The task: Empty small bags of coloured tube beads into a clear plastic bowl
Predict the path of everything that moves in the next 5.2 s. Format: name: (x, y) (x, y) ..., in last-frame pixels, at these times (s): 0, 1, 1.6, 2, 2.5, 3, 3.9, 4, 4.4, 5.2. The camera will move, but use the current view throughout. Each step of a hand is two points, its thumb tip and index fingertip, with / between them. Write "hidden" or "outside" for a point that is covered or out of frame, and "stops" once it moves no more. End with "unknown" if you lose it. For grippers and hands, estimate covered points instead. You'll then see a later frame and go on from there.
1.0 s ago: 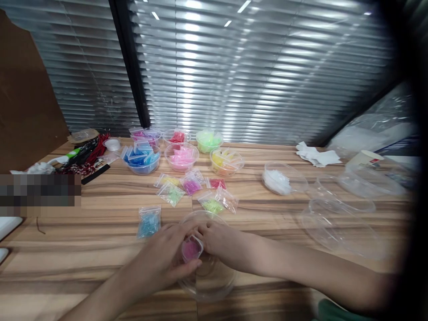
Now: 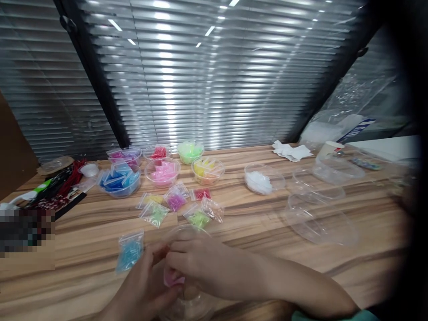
left hand: (173, 279)/(167, 246) (173, 292)/(172, 253) (174, 289)/(171, 254) (174, 289)/(175, 257) (176, 290)/(176, 260) (177, 288)/(179, 259) (179, 290)/(180, 258) (180, 291)/(181, 258) (180, 293)/(180, 259) (181, 296)/(180, 259)
right hand: (173, 284)/(175, 282) (176, 303)/(173, 296) (189, 266)/(179, 274) (203, 246)/(195, 257) (200, 266)/(193, 268) (193, 260)/(189, 258) (192, 260)/(189, 263) (190, 260)/(188, 264) (189, 272)/(191, 278) (189, 274)/(178, 281)

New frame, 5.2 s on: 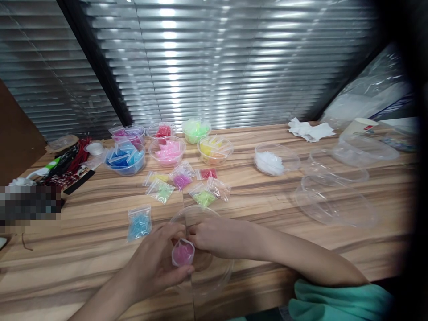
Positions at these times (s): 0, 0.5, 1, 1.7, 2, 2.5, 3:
left hand: (187, 262)/(185, 232) (186, 262)/(185, 230) (185, 258)/(184, 229) (183, 260)/(191, 240) stops
right hand: (194, 244)/(183, 250) (188, 237)/(186, 235) (193, 250)/(186, 250) (208, 272)/(207, 282) (207, 272)/(205, 282) (204, 270)/(204, 279) (205, 272)/(209, 278)

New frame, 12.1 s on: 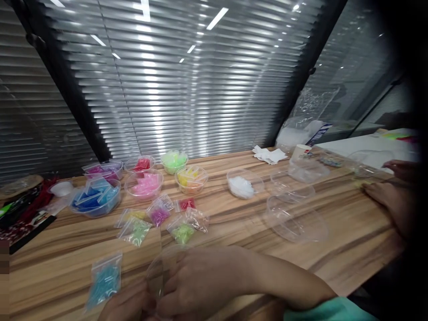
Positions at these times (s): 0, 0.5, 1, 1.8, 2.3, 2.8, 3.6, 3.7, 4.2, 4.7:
small zip bag of pink beads: hidden hidden (145, 304) (155, 288) (160, 282) (162, 271) (159, 265) (159, 264) (154, 261) (157, 259)
empty clear plastic bowl: hidden hidden (185, 301) (175, 312) (178, 302) (180, 284) (179, 286) (179, 287) (180, 286) (174, 270)

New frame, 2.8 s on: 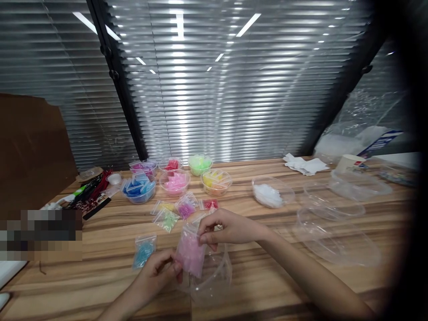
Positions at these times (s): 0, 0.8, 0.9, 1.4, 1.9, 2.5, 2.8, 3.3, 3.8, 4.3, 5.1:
small zip bag of pink beads: (191, 251) (191, 244) (190, 243) (186, 240) (190, 239) (190, 242) (190, 244) (192, 251) (190, 248) (190, 244) (192, 241)
empty clear plastic bowl: (206, 266) (205, 267) (205, 267) (206, 266) (201, 253) (196, 246) (196, 246) (196, 250) (203, 262) stops
left hand: (182, 263)/(179, 276) (181, 262)/(181, 284) (181, 262)/(181, 283) (178, 257)/(184, 277) (181, 252)/(183, 266) (182, 254)/(184, 265) (181, 253)/(182, 266) (181, 255)/(186, 265) (178, 254)/(184, 264) (178, 255)/(183, 264) (176, 253)/(180, 256)
right hand: (200, 243)/(201, 246) (196, 225)/(201, 230) (196, 224)/(200, 230) (200, 220)/(196, 224) (199, 221)/(196, 221) (200, 232)/(202, 233) (203, 232)/(202, 236) (204, 246)/(204, 246) (205, 241)/(200, 242) (198, 232)/(201, 232) (202, 229)/(199, 231)

